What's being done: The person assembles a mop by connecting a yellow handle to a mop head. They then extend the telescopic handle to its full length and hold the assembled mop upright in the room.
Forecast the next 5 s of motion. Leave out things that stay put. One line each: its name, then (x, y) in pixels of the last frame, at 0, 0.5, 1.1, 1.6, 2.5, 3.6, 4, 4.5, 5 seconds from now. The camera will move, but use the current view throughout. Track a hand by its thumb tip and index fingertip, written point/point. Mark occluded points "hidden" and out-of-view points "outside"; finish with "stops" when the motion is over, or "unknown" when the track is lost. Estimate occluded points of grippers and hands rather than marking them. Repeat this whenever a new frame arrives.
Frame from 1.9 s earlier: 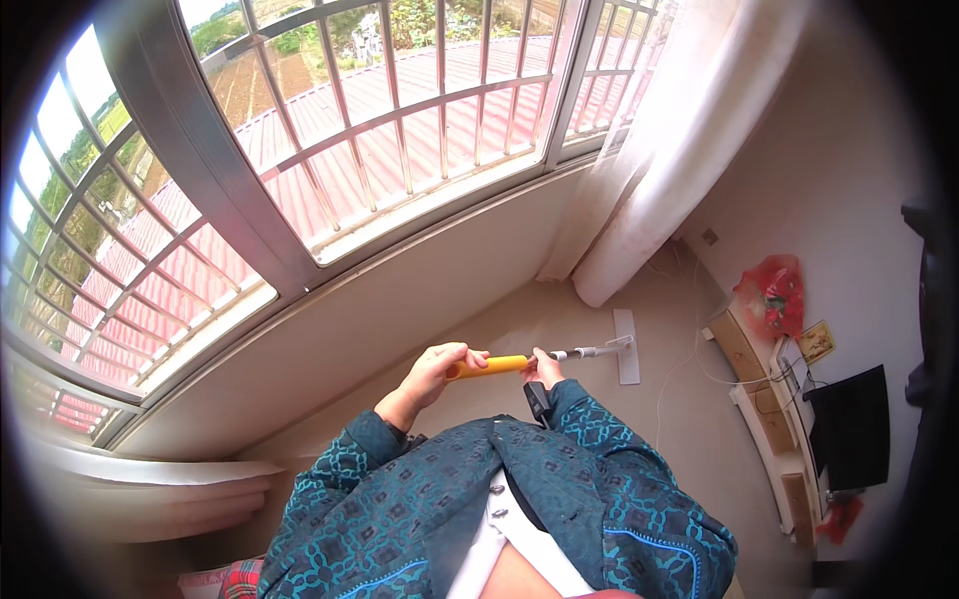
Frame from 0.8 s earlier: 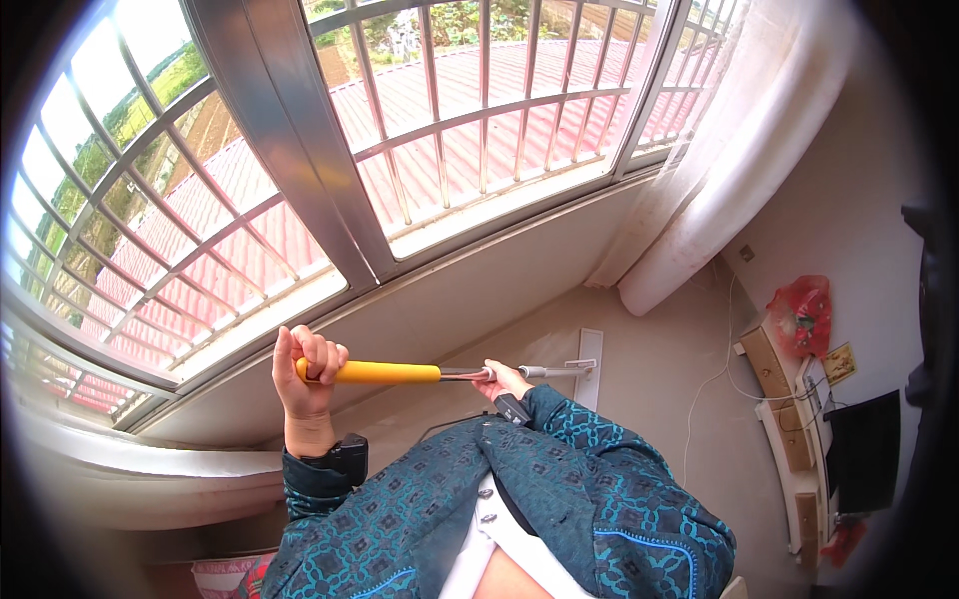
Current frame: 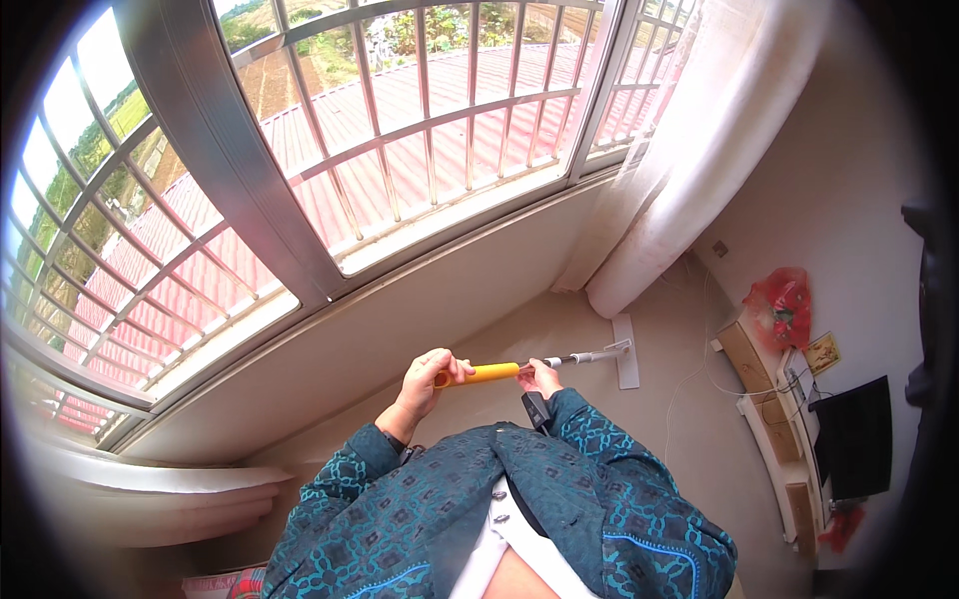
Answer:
flat mop with yellow handle: (521, 368) (507, 379) (401, 398) (454, 388) (528, 368) (418, 377) (519, 369) (540, 373) (415, 375)
left hand: (445, 351)/(453, 373) (401, 355)/(417, 392) (234, 360)/(261, 387) (322, 355)/(340, 368) (434, 328)/(461, 351) (305, 350)/(315, 362) (436, 347)/(448, 349) (478, 360)/(483, 353) (314, 344)/(313, 328)
right hand: (532, 359)/(524, 365) (522, 367)/(511, 375) (439, 384)/(434, 392) (486, 375)/(476, 385) (533, 358)/(528, 365) (416, 391)/(428, 381) (506, 380)/(518, 369) (528, 381)/(540, 369) (408, 388)/(421, 378)

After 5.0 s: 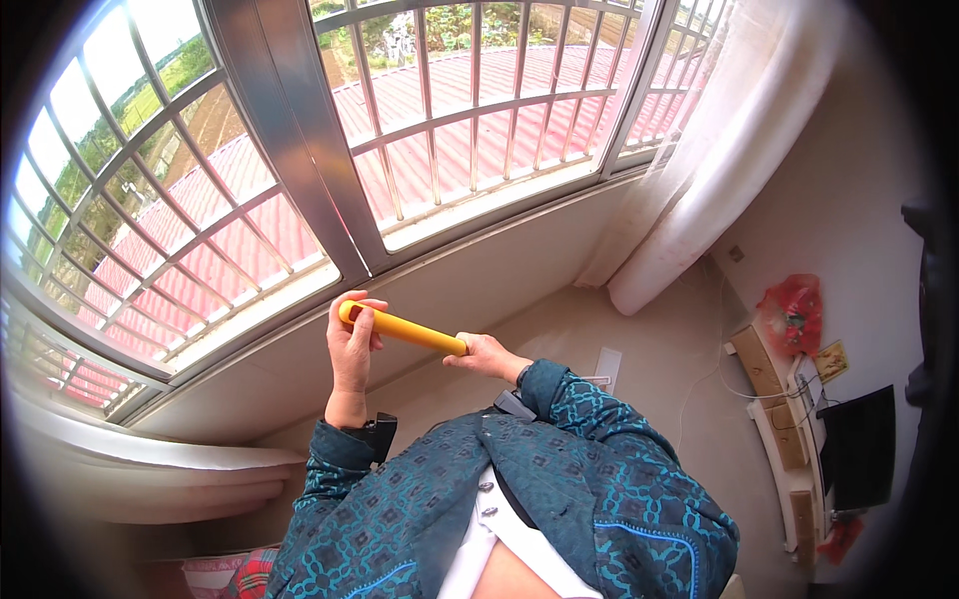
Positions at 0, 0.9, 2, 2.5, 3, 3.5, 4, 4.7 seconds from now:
flat mop with yellow handle: (458, 347) (516, 345) (462, 355) (421, 365) (529, 353) (579, 358) (493, 347) (433, 357)
left hand: (366, 309)/(364, 294) (444, 313)/(436, 301) (382, 319)/(376, 323) (302, 319)/(322, 337) (454, 311)/(463, 324) (533, 329)/(539, 339) (409, 313)/(418, 329) (331, 337)/(342, 351)
right hand: (446, 364)/(458, 355) (504, 359)/(512, 352) (455, 371)/(460, 360) (417, 380)/(420, 371) (517, 366)/(524, 357) (564, 367)/(575, 360) (481, 362)/(489, 348) (432, 374)/(434, 361)

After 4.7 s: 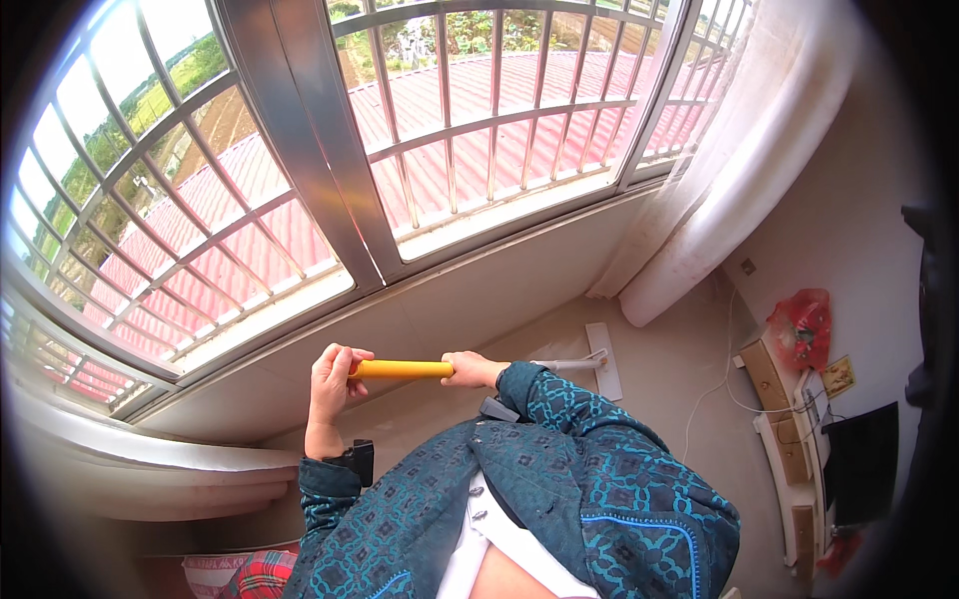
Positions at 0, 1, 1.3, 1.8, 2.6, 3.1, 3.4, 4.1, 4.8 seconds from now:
flat mop with yellow handle: (447, 368) (589, 358) (531, 364) (475, 363) (586, 367) (557, 370) (476, 370) (470, 366) (583, 373)
left hand: (345, 348)/(356, 362) (556, 361)/(558, 357) (467, 354)/(475, 348) (385, 327)/(386, 325) (540, 340)/(538, 341) (500, 347)/(498, 346) (398, 348)/(388, 342) (387, 339)/(376, 332) (540, 360)/(538, 353)
right hand: (444, 385)/(446, 371) (574, 365)/(582, 358) (513, 376)/(524, 368) (457, 377)/(471, 369) (569, 376)/(578, 369) (539, 381)/(549, 372) (462, 384)/(472, 375) (456, 381)/(464, 372) (568, 381)/(581, 370)

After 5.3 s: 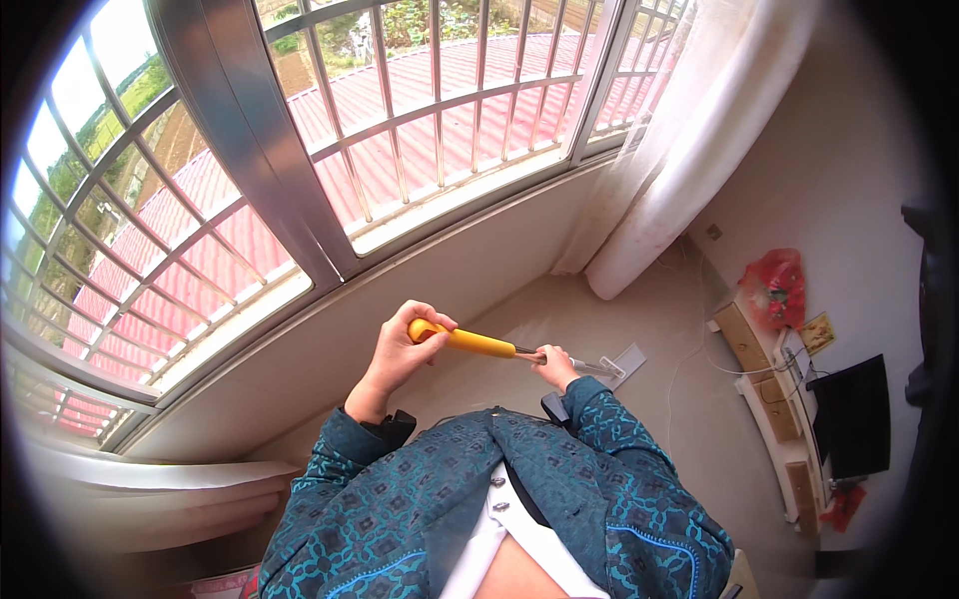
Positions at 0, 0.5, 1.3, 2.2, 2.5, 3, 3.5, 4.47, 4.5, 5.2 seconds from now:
flat mop with yellow handle: (523, 355) (443, 363) (558, 352) (513, 352) (438, 359) (451, 357) (511, 339) (464, 357) (463, 357) (538, 332)
left hand: (445, 334)/(438, 321) (327, 331)/(317, 324) (497, 316)/(489, 311) (427, 342)/(420, 327) (314, 370)/(299, 354) (348, 359)/(336, 355) (458, 346)/(452, 339) (379, 378)/(378, 370) (376, 375)/(375, 369) (491, 348)/(491, 344)
right hand: (533, 367)/(539, 354) (468, 378)/(471, 369) (567, 369)/(571, 359) (540, 345)/(526, 352) (473, 341)/(465, 349) (480, 333)/(476, 355) (529, 321)/(521, 329) (495, 342)/(489, 351) (493, 342)/(487, 351) (546, 324)/(536, 331)

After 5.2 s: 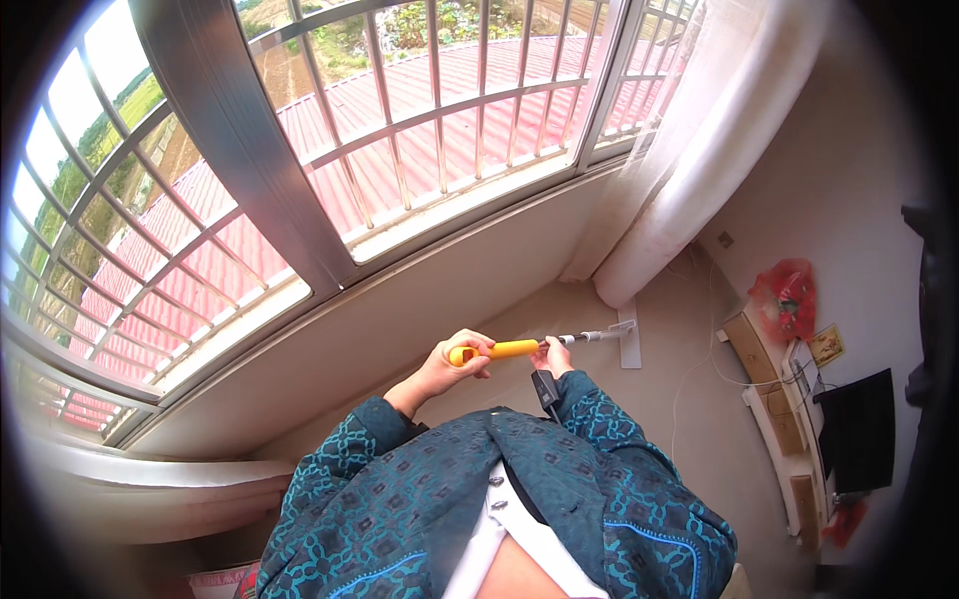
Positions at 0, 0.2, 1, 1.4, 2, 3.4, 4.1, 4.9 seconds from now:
flat mop with yellow handle: (538, 344) (568, 337) (481, 368) (449, 363) (573, 344) (455, 375) (585, 359) (456, 383)
left hand: (487, 362)/(486, 358) (524, 355)/(525, 349) (390, 395)/(388, 383) (341, 364)/(342, 362) (529, 340)/(531, 339) (336, 356)/(350, 360) (547, 352)/(541, 353) (341, 398)/(352, 390)
right hand: (548, 335)/(538, 341) (557, 326)/(543, 333) (519, 349)/(505, 358) (488, 350)/(481, 359) (579, 335)/(568, 340) (501, 363)/(495, 369) (590, 350)/(578, 354) (497, 364)/(482, 370)

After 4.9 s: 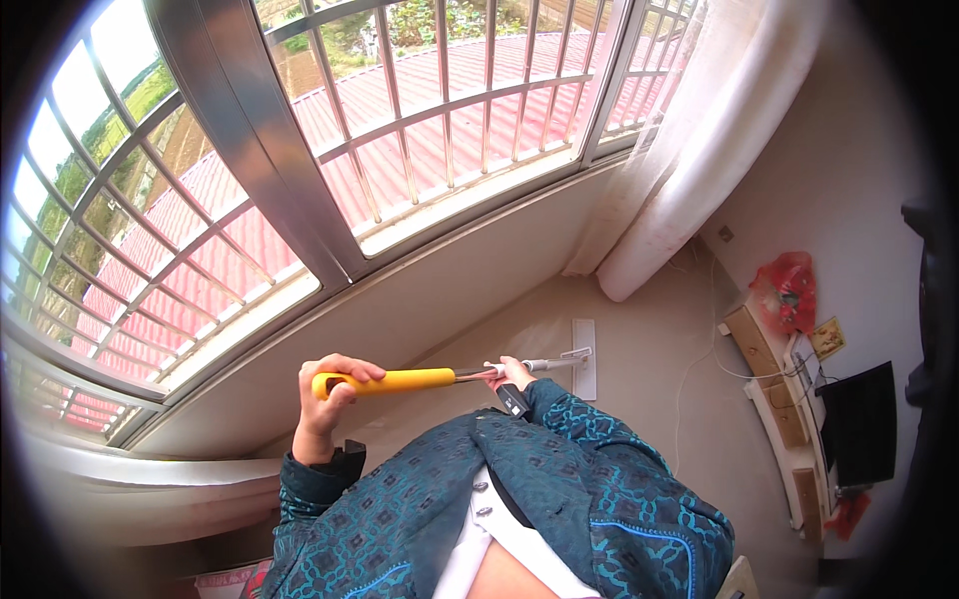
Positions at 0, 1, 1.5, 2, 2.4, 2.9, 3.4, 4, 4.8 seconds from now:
flat mop with yellow handle: (466, 374) (514, 334) (553, 323) (476, 341) (421, 371) (482, 349) (575, 330) (527, 352) (517, 364)
left hand: (357, 387)/(367, 381) (457, 353)/(458, 352) (528, 350)/(524, 339) (386, 349)/(395, 347) (273, 390)/(284, 373) (370, 325)/(373, 326) (530, 325)/(529, 320) (451, 344)/(448, 336) (423, 339)/(427, 341)
right hand: (504, 357)/(489, 364) (536, 312)/(526, 322) (551, 311)/(548, 314) (508, 327)/(498, 336) (462, 350)/(457, 356) (514, 339)/(512, 344) (571, 318)/(566, 323) (545, 337)/(537, 350) (549, 350)/(542, 359)

